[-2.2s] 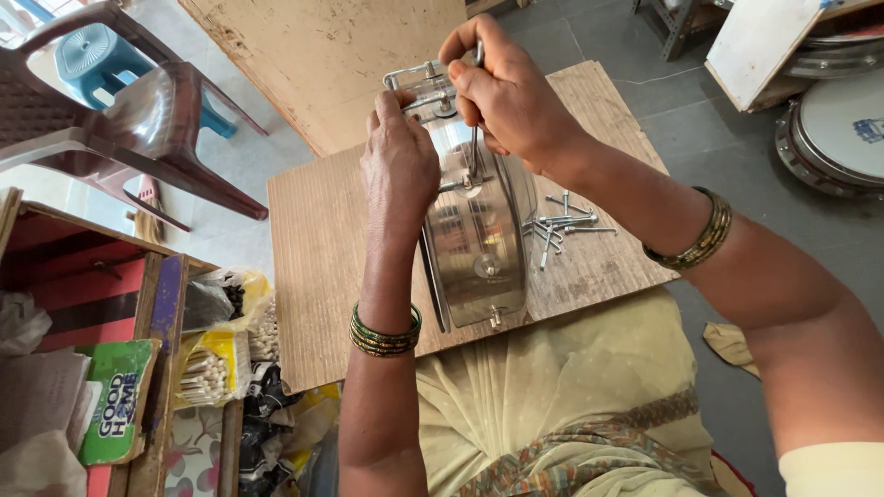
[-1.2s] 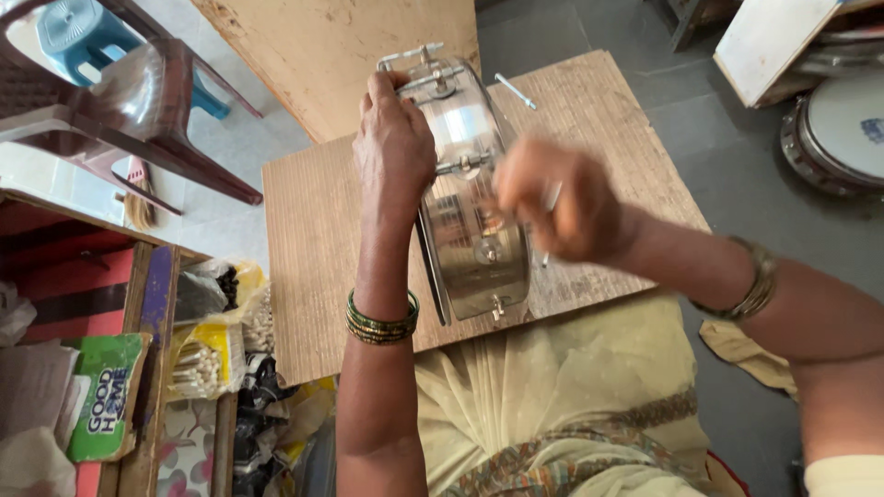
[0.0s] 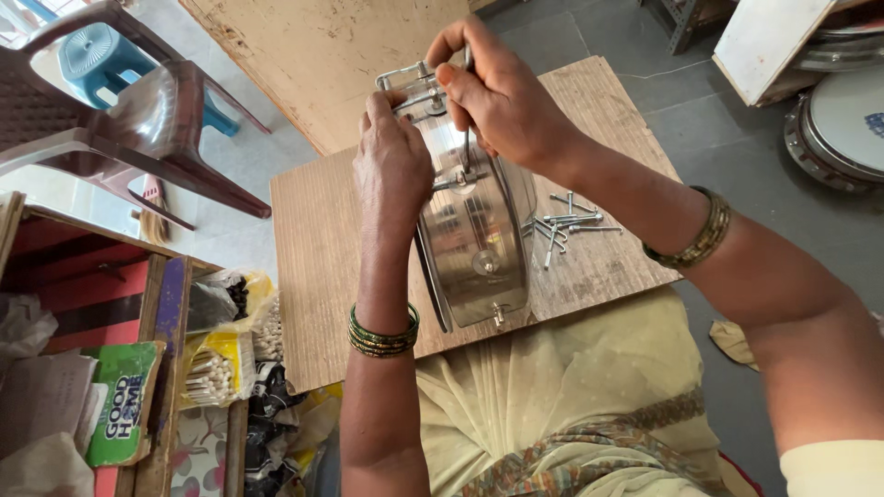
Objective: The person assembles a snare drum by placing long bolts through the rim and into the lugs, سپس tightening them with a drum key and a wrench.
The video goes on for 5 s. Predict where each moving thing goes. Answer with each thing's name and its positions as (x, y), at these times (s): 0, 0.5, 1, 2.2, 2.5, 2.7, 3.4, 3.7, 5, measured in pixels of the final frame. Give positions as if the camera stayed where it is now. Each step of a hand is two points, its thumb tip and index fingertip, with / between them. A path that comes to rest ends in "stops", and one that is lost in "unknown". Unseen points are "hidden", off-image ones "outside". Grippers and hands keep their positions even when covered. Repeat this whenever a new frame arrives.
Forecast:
steel snare drum: (467, 207) (467, 200) (468, 204) (469, 201) (465, 199) (468, 199) (462, 232) (464, 247) (471, 244)
steel wrench: (467, 117) (475, 212) (473, 109) (478, 124) (484, 165) (481, 215) (511, 106) (491, 118) (484, 141)
long hooked tension bolt: (418, 101) (418, 101) (418, 101) (418, 101) (418, 101) (418, 101) (428, 166) (444, 208) (467, 220)
long hooked tension bolt: (453, 182) (453, 182) (453, 182) (453, 182) (453, 182) (453, 182) (462, 263) (475, 305) (470, 326)
left hand: (405, 119)/(397, 102) (405, 114)/(400, 95) (407, 114)/(402, 93) (403, 111)/(399, 91) (405, 109)/(402, 90) (406, 112)/(404, 92) (405, 200)/(397, 166) (423, 232)/(417, 204) (450, 241)/(444, 209)
right hand: (434, 69)/(429, 65) (470, 257)/(462, 260) (448, 59)/(442, 65) (455, 66)/(460, 91) (465, 155)/(463, 161) (489, 243)/(486, 242) (506, 29)/(505, 72) (476, 36)/(483, 85) (444, 100)/(450, 102)

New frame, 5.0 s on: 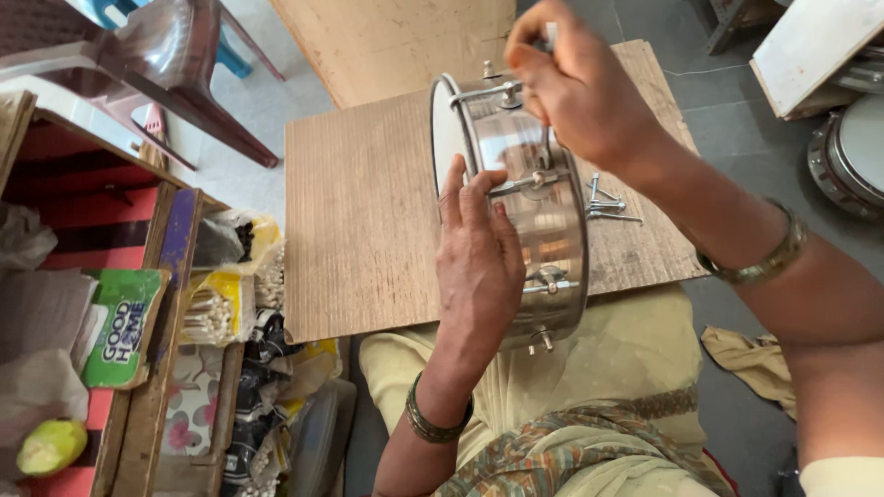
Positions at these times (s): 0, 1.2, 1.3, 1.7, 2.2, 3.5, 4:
steel wrench: (547, 104) (535, 117) (539, 117) (549, 222) (517, 121) (550, 230) (529, 122)
long hooked tension bolt: (525, 184) (508, 191) (505, 190) (503, 193) (496, 196) stops
left hand: (496, 206)/(495, 171) (481, 213)/(479, 178) (479, 212)/(478, 177) (473, 212)/(471, 180) (474, 212)/(436, 160) stops
right hand: (512, 53)/(517, 57) (503, 60)/(508, 71) (508, 64)/(520, 72) (541, 271)/(542, 271) (485, 67)/(485, 67) (539, 271)/(548, 274) (506, 60)/(495, 63)

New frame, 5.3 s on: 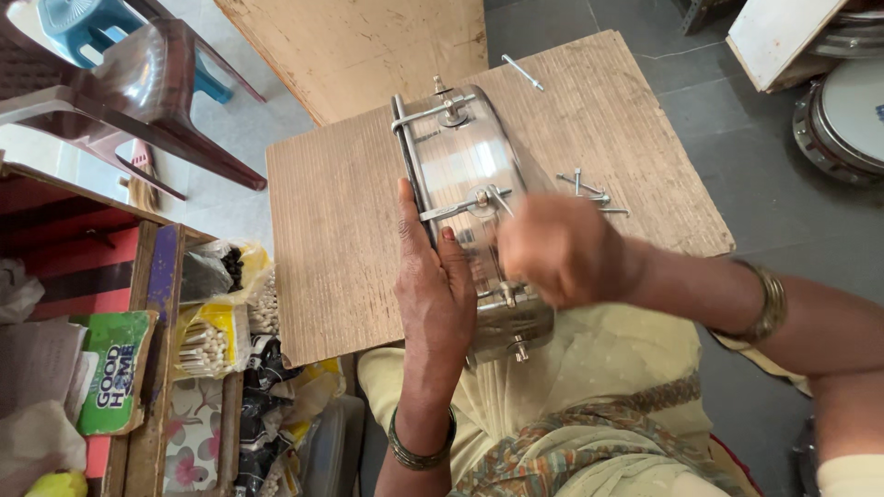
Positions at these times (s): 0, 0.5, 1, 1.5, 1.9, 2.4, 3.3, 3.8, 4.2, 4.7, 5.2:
steel wrench: (514, 218) (511, 136) (579, 233) (631, 224) hidden hidden hidden hidden hidden hidden hidden
left hand: (445, 229)/(396, 182) (444, 234)/(396, 185) (438, 245)/(391, 198) (431, 242)/(386, 190) (443, 235)/(397, 186) (447, 236)/(391, 184) (452, 233)/(404, 207) (454, 232)/(404, 202) (453, 228)/(409, 200) (449, 230)/(415, 205) (451, 230)/(418, 211)
right hand: (517, 252)/(514, 262) (488, 88)/(480, 80) (576, 244)/(570, 241) (624, 201)/(635, 187) (529, 195)/(517, 168) (490, 210)/(484, 165) (507, 204)/(500, 183) (494, 225)/(488, 182) (497, 226)/(495, 171) (515, 245)/(499, 205) (513, 205)/(512, 170)

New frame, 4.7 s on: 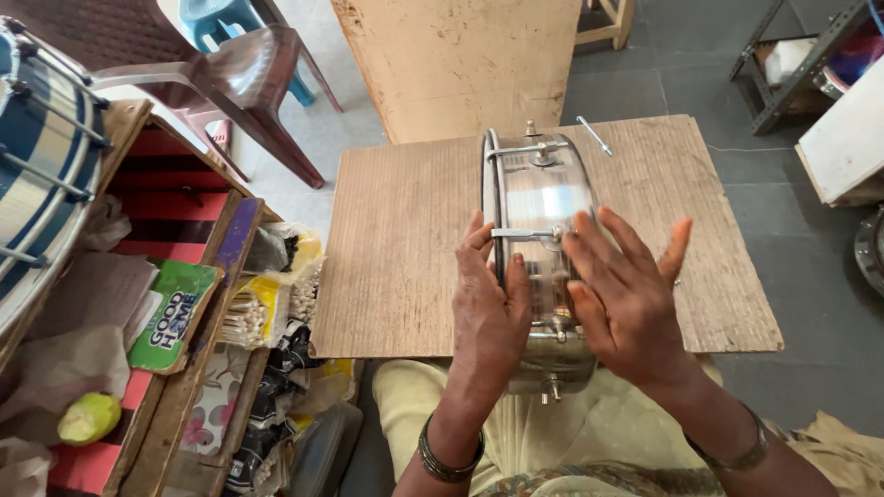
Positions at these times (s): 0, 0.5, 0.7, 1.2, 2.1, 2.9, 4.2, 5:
steel snare drum: (541, 262) (545, 264) (545, 264) (541, 266) (540, 262) (547, 259) (545, 260) (520, 258)
long hooked tension bolt: (532, 235) (540, 238) (537, 237) (534, 241) (533, 239) (545, 234) (546, 233) (509, 234)
left hand: (515, 257)/(488, 228) (517, 257)/(490, 234) (518, 257)/(489, 236) (513, 258)/(485, 236) (514, 258)/(477, 225) (523, 257)/(492, 233) (522, 254)/(491, 222) (482, 252)/(461, 233)
right hand: (575, 284)/(568, 244) (580, 247)/(587, 215) (578, 241)/(581, 219) (594, 240)/(584, 211) (572, 236)/(569, 214) (580, 238)/(585, 220) (587, 241)/(585, 218) (561, 231)/(553, 214)

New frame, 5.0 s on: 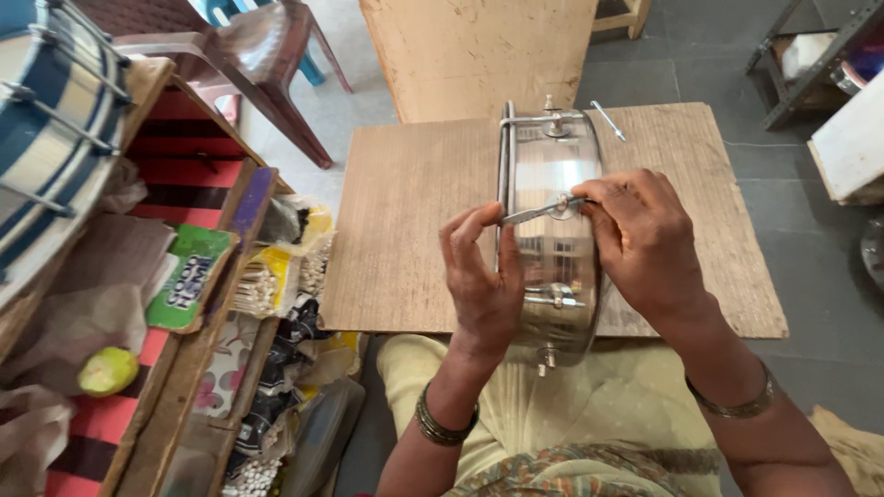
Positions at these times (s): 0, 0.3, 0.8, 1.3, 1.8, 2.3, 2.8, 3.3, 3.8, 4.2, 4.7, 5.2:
steel snare drum: (550, 235) (545, 243) (538, 252) (524, 253) (512, 258) (554, 254) (558, 228) (578, 223) (561, 217) (554, 212) stops
long hooked tension bolt: (541, 210) (539, 201) (528, 205) (516, 199) (480, 213) (459, 197) (655, 257) (673, 254) hidden hidden hidden hidden
long hooked tension bolt: (550, 300) (550, 300) (550, 300) (550, 300) (551, 305) (551, 310) (553, 300) (571, 269) (571, 224) (569, 213) (564, 207) (566, 203)
left hand: (512, 226)/(494, 205) (503, 223)/(491, 211) (497, 208)/(483, 199) (499, 207)/(485, 198) (518, 276)/(470, 252) (569, 317)/(543, 299) (547, 302)/(538, 292) (571, 276)/(553, 263) (578, 227)/(560, 217) (584, 220)/(557, 204) (578, 209)/(553, 199) (581, 206)/(554, 193)
right hand: (592, 212)/(586, 193) (579, 217)/(581, 202) (573, 222)/(569, 200) (530, 208)/(535, 192) (485, 219)/(492, 208) (472, 210)/(466, 193) (664, 256)/(667, 257) (697, 203)/(698, 192) (610, 233)/(600, 207) (608, 223)/(595, 195) (608, 214)/(593, 187) (607, 206)/(595, 184)

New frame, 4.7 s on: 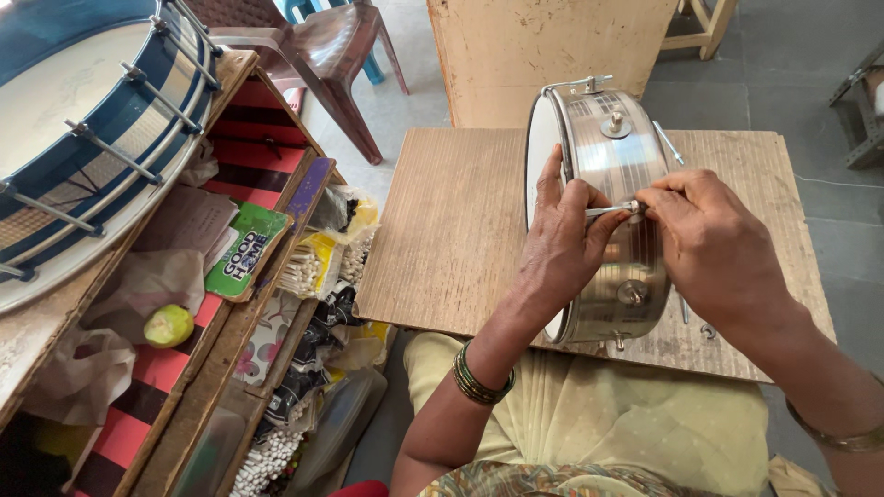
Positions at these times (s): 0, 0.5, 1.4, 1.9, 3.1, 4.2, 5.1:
left hand: (624, 214)/(599, 202) (628, 210)/(600, 197) (626, 210)/(601, 198) (629, 212)/(605, 198) (618, 206)/(595, 196) (624, 205)/(604, 193) (601, 220)/(562, 173)

